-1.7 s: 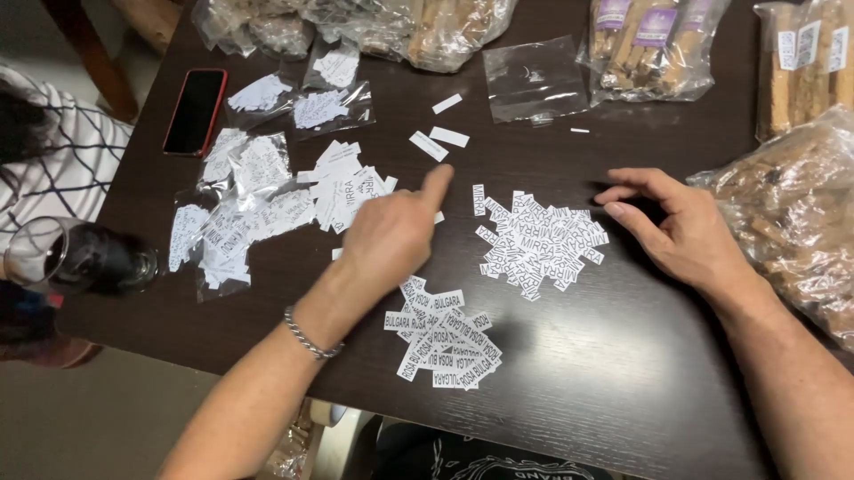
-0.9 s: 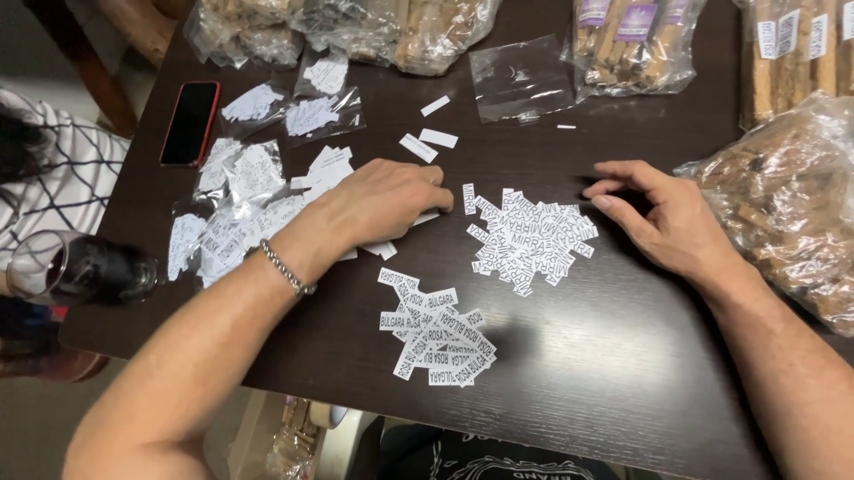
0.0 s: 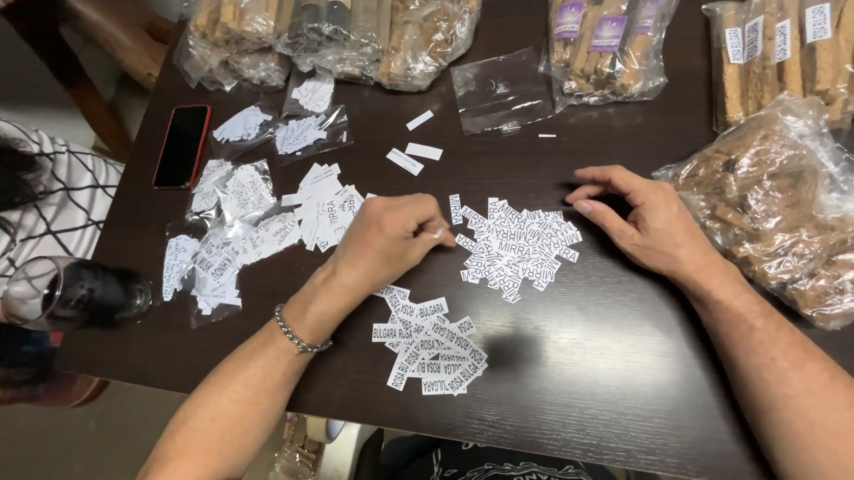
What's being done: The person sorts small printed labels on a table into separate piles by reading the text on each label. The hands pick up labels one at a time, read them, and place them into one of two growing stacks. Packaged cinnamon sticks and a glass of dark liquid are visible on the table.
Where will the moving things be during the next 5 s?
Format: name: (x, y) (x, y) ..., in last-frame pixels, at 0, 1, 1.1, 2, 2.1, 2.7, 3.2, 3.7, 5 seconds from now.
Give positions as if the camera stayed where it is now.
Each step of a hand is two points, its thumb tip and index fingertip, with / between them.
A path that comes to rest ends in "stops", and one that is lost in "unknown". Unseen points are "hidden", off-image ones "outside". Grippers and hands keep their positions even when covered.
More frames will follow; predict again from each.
white paper label: (370, 260) (370, 260) (366, 253) (379, 247) (388, 267) (415, 307) (415, 307) (415, 307) hidden
left hand: (448, 227)/(418, 246) (338, 258)/(352, 248) (371, 266)/(378, 247) (359, 249)/(371, 240) (360, 270)/(372, 259) (327, 263)/(370, 250) (331, 258)/(372, 248) (360, 236)/(349, 235) (299, 276)/(327, 265)

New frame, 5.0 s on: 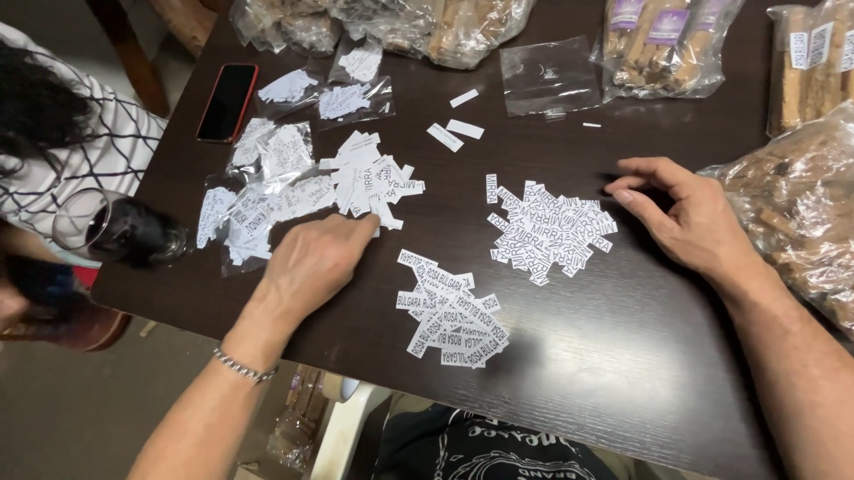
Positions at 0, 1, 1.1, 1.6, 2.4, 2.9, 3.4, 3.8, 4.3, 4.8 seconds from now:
white paper label: (382, 211) (480, 209) stops
white paper label: hidden hidden hidden hidden hidden hidden hidden (385, 236) (386, 369) (390, 394)
left hand: (333, 237)/(362, 229) (429, 178)/(424, 152) (384, 184)/(390, 158) (351, 222)/(379, 206) (392, 196)/(393, 180) (359, 237)/(394, 240) (388, 231)/(403, 195) (346, 235)/(380, 222) (388, 396)/(384, 362) (388, 366)/(375, 341)

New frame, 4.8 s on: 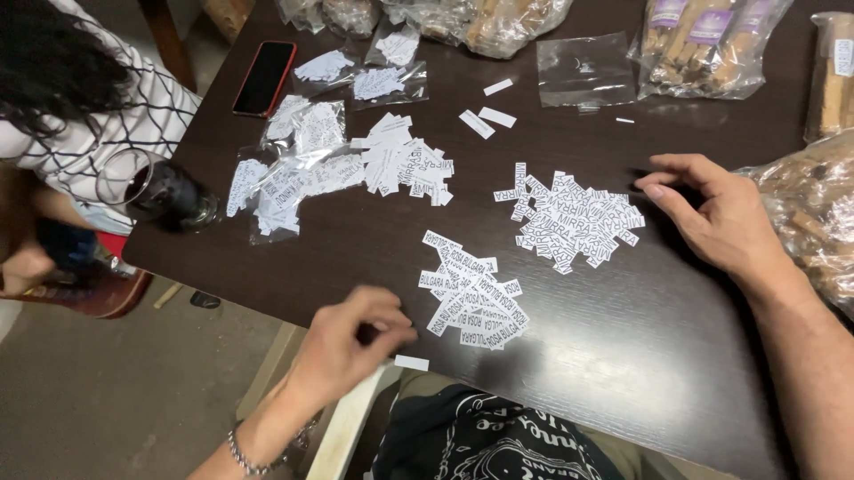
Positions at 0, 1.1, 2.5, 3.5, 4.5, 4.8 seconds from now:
white paper label: hidden hidden (446, 182) (449, 179) (501, 176) (524, 192)
left hand: (410, 337)/(400, 311) (518, 194)/(497, 146) (429, 187)/(434, 179) (424, 186)/(462, 178) (504, 162)/(499, 140) (440, 132)/(448, 102)

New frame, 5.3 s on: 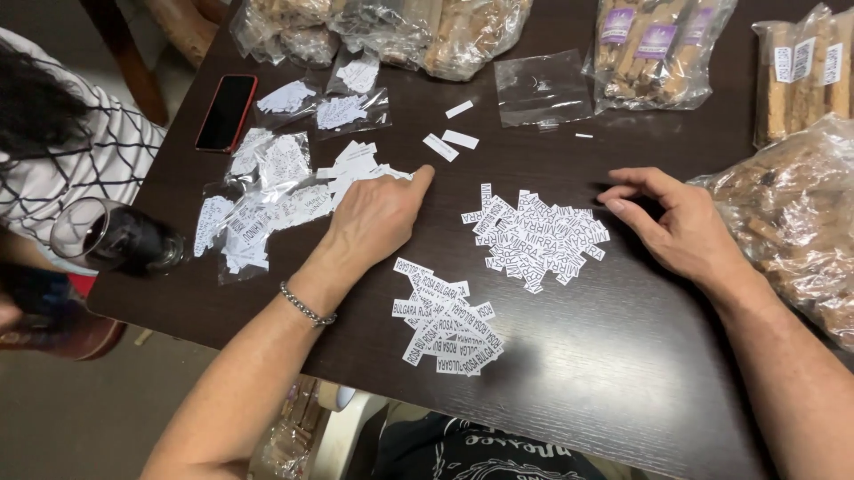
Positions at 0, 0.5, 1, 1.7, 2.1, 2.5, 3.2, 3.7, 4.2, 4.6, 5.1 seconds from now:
white paper label: hidden hidden hidden hidden hidden hidden (367, 180) (422, 271) stops
left hand: (381, 204)/(412, 189) (420, 201)/(412, 209) (406, 190)/(413, 203) (464, 216)/(463, 234) (410, 171)/(413, 155) (377, 199)/(389, 197) (376, 192)/(373, 177) (384, 205)/(394, 174) (375, 216)/(392, 189) (441, 226)/(481, 213) (454, 213)/(498, 216)
right hand: (612, 203)/(609, 177) (612, 191)/(611, 168) (629, 189)/(629, 165) (612, 204)/(611, 177) stops

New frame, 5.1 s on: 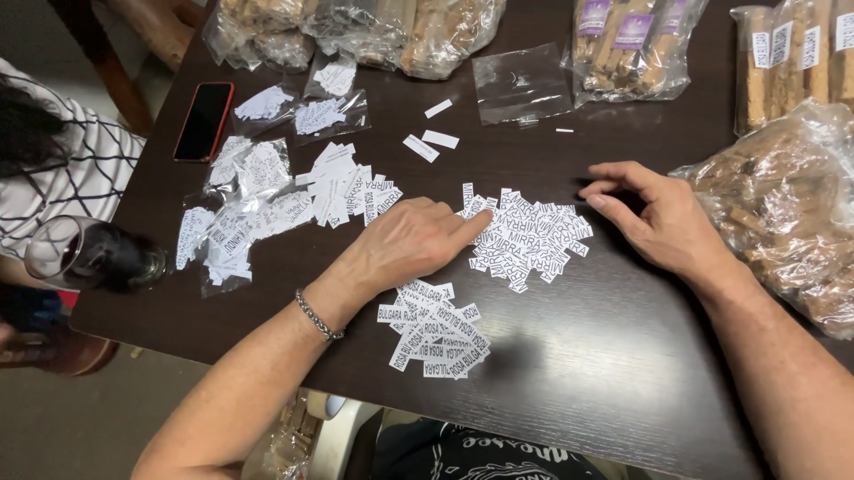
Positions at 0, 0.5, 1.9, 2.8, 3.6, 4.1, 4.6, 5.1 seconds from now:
white paper label: (420, 148) (420, 148) (420, 148) (420, 148) (420, 148) (432, 159) (443, 170) (454, 181)
left hand: (435, 214)/(478, 215) (398, 324)/(421, 310) (376, 220)/(383, 170) (361, 242)/(376, 194) (388, 234)/(443, 171) (404, 153)/(447, 120) (432, 123)/(453, 94) (434, 161)/(459, 167)

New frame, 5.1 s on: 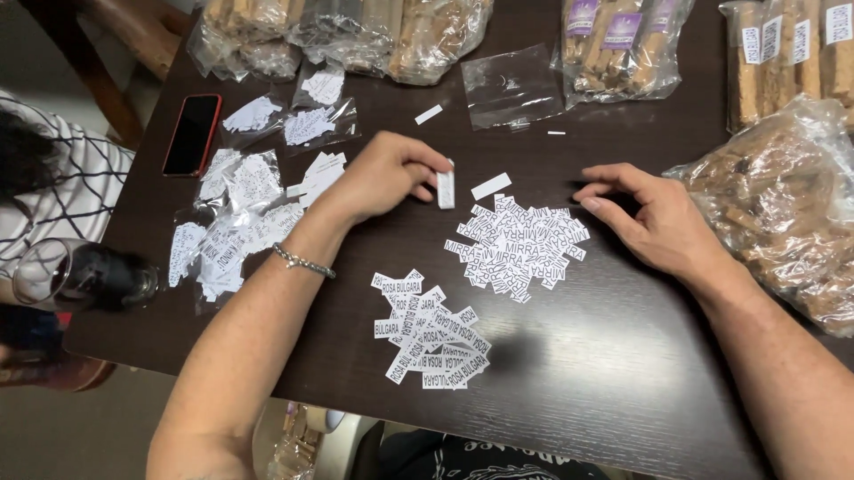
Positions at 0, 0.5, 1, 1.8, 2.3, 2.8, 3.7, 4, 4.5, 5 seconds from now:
pile of MIRRA labels: (520, 248) (520, 248) (520, 248) (520, 248) (520, 248) (520, 248) (520, 248) (505, 247) (517, 222) (513, 220)
left hand: (425, 167)/(451, 173) (422, 198)/(437, 185) (467, 163)/(486, 163) (370, 228)/(365, 230) (411, 128)/(414, 110) (420, 101)/(425, 100) (319, 189)/(336, 172) (428, 335)/(424, 270) (453, 362)/(457, 331) (355, 205)/(387, 167)
right hand: (586, 202)/(581, 174) (586, 202)/(582, 172) (589, 200)/(582, 175) (583, 205)/(580, 175) (588, 201)/(584, 173) (588, 198)/(583, 173) (583, 203)/(579, 174) (534, 269)/(523, 238) (485, 259)/(457, 246) (571, 216)/(565, 182)

